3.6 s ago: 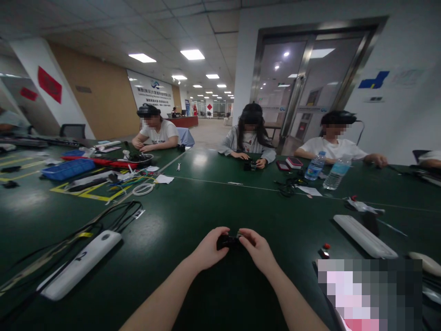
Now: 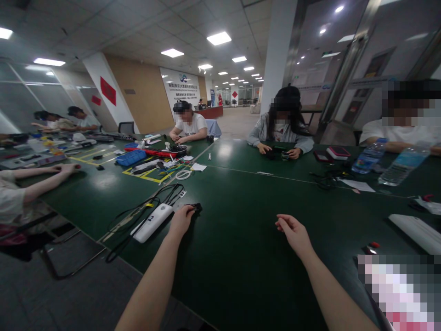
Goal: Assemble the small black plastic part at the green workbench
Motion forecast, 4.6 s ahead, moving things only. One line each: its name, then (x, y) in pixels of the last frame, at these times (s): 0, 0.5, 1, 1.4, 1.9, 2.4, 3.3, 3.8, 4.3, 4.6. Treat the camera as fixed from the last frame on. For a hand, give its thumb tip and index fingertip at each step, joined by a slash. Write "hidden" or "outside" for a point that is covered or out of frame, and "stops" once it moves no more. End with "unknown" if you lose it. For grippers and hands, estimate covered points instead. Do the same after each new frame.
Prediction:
small black plastic part: (196, 209) (195, 209) (195, 208) (196, 208) (196, 208) (196, 207) (195, 208) (194, 207) (264, 222) (264, 222)
left hand: (193, 211)/(194, 209) (190, 209)/(190, 208) (192, 210)/(193, 209) (193, 211)/(194, 209) (193, 213)/(193, 206) (190, 210)/(194, 206) (191, 212)/(194, 205) (191, 210)/(190, 203) (264, 228)/(263, 212) (262, 228)/(262, 213)

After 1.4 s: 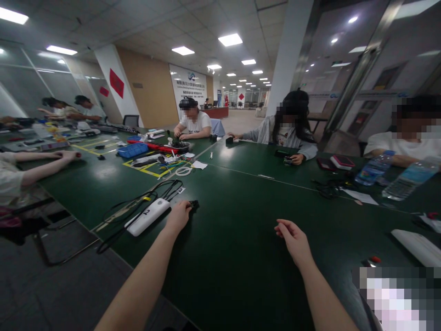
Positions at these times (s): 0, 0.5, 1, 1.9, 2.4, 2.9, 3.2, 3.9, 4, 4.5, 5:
small black plastic part: (194, 205) (193, 205) (193, 204) (192, 206) (192, 205) (262, 226) (261, 225) stops
tiny dark metallic insert: hidden hidden hidden hidden hidden hidden hidden hidden (276, 221) (295, 220) (291, 220)
left hand: (190, 208)/(191, 206) (190, 210)/(190, 203) (187, 207)/(191, 203) (188, 209)/(191, 202) (188, 207)/(187, 200) (260, 232)/(261, 216) (259, 231)/(260, 217) (257, 229)/(261, 220) stops
right hand: (280, 225)/(277, 221) (280, 225)/(277, 222) (279, 225)/(277, 221) (279, 225)/(276, 221) (280, 225)/(276, 221) (285, 227)/(280, 219) (273, 233)/(270, 221) (270, 230)/(268, 223) (278, 225)/(277, 218) (299, 223)/(299, 218) (294, 223)/(294, 217)

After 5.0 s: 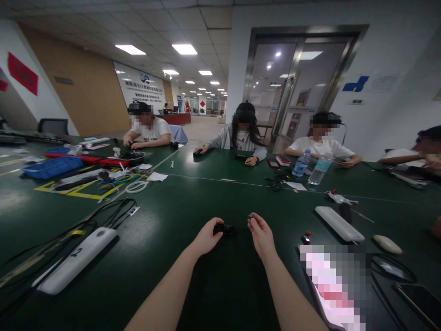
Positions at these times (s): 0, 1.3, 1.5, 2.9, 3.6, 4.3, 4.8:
small black plastic part: (223, 228) (227, 230) (228, 231) (143, 236) (143, 237) (143, 235) (145, 231)
left hand: (221, 233)/(224, 222) (227, 233)/(231, 229) (226, 230)/(229, 229) (138, 227)/(141, 229) (133, 226)/(134, 221) (136, 229)/(137, 225) (143, 232)/(144, 229)
right hand: (253, 219)/(253, 213) (234, 235)/(231, 224) (234, 235)/(230, 226) (243, 229)/(239, 223) stops

